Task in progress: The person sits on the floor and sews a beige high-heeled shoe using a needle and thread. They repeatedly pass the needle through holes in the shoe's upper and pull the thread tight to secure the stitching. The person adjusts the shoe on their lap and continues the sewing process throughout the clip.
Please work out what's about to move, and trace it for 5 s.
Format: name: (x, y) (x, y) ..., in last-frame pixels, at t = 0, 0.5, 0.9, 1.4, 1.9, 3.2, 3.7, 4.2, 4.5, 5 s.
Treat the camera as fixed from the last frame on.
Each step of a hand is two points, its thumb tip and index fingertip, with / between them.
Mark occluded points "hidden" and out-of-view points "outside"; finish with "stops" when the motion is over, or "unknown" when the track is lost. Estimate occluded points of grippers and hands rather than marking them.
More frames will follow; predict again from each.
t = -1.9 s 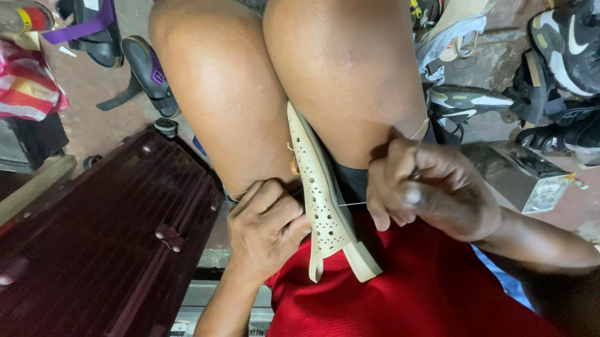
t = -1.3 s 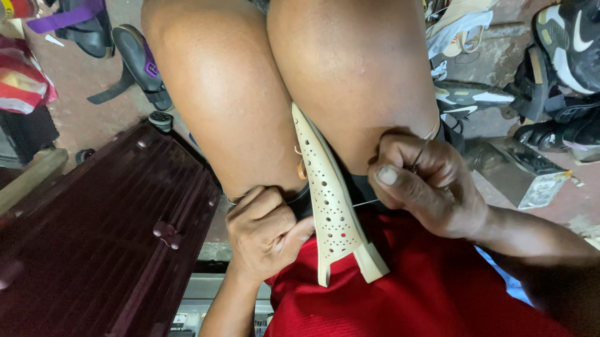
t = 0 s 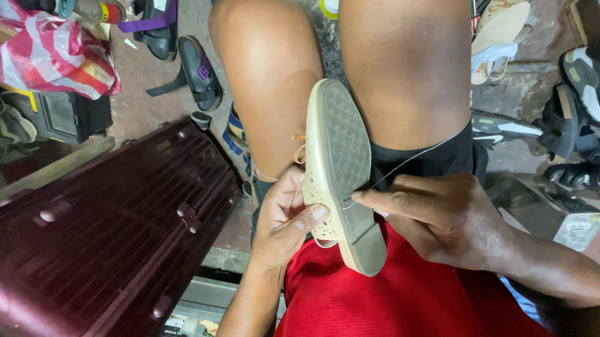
beige perforated slingback shoe: (339, 178) (341, 174) (348, 180) (357, 177) (358, 172) (352, 174) stops
sewing awl needle: (351, 198) (366, 186) (372, 185) (372, 189) hidden hidden hidden hidden hidden hidden
white sewing thread: (394, 169) (394, 169) (418, 151) (423, 137) (307, 139) (321, 197) (427, 144) (424, 145) (430, 137) (397, 170)
left hand: (322, 211)/(318, 192) (322, 203)/(332, 181) (333, 202)/(332, 183) (352, 207)/(359, 175) (353, 202)/(360, 176) (318, 207)/(310, 202) (322, 199)/(334, 189) (330, 203)/(339, 192) (331, 204)/(341, 194) (315, 197)/(322, 186)
right hand: (389, 211)/(360, 193) (411, 197)/(374, 178) (408, 188)/(381, 177) (408, 194)/(374, 180) (393, 192)/(372, 181) (398, 188)/(387, 180) (390, 199)/(377, 187) (396, 197)/(383, 184) (383, 201)/(395, 192) (420, 173)/(464, 169)

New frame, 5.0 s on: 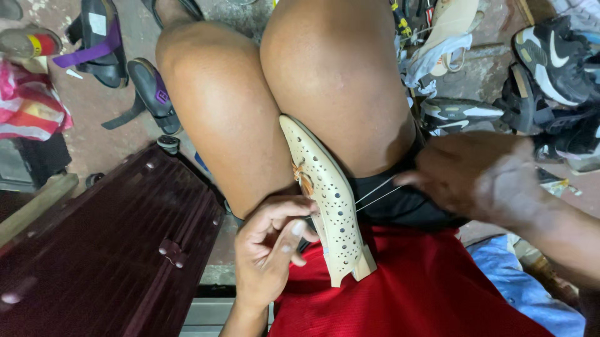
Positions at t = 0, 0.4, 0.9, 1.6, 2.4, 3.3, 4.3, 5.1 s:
beige perforated slingback shoe: (330, 198) (319, 190) (325, 193) (316, 188) (311, 186) (317, 196) (316, 200) (321, 200)
sewing awl needle: hidden (394, 207) hidden hidden hidden (362, 206) (356, 218) (390, 163)
white sewing thread: (375, 195) (382, 203) (359, 219) (371, 198) (366, 234) (264, 222) (373, 216) (357, 209)
left hand: (299, 224)/(304, 212) (378, 249)/(371, 226) (343, 241)/(350, 210) (378, 251)/(362, 185) (371, 248)/(358, 184) (226, 226)/(213, 256) (297, 228)/(282, 243) (319, 220)/(307, 214)
right hand: (397, 184)/(437, 175) (407, 211)/(447, 199) (380, 242)/(374, 217) (404, 161)/(406, 157) (397, 213)/(382, 187) (337, 237)/(340, 178) (375, 226)/(384, 217) (375, 189)/(392, 202)

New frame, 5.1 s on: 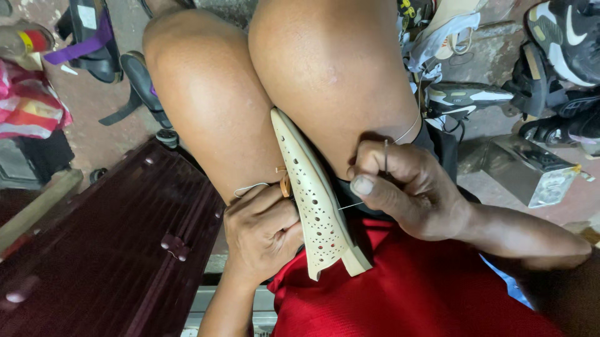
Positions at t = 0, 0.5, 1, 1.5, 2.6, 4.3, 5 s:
beige perforated slingback shoe: (315, 197) (314, 191) (316, 204) (312, 196) (341, 144) outside outside
sewing awl needle: (385, 157) (368, 186) (353, 211) (319, 216) (411, 120) hidden hidden
left hand: (314, 216)/(302, 210) (321, 224)/(306, 210) (288, 232)/(294, 210) (296, 228)/(293, 213) (330, 167)/(325, 150) (148, 155)/(137, 127) (197, 105)/(181, 85)
right hand: (369, 185)/(388, 198) (412, 169)/(375, 186) (389, 210)/(363, 199) (362, 219)/(329, 209) (368, 127)/(350, 121) outside outside

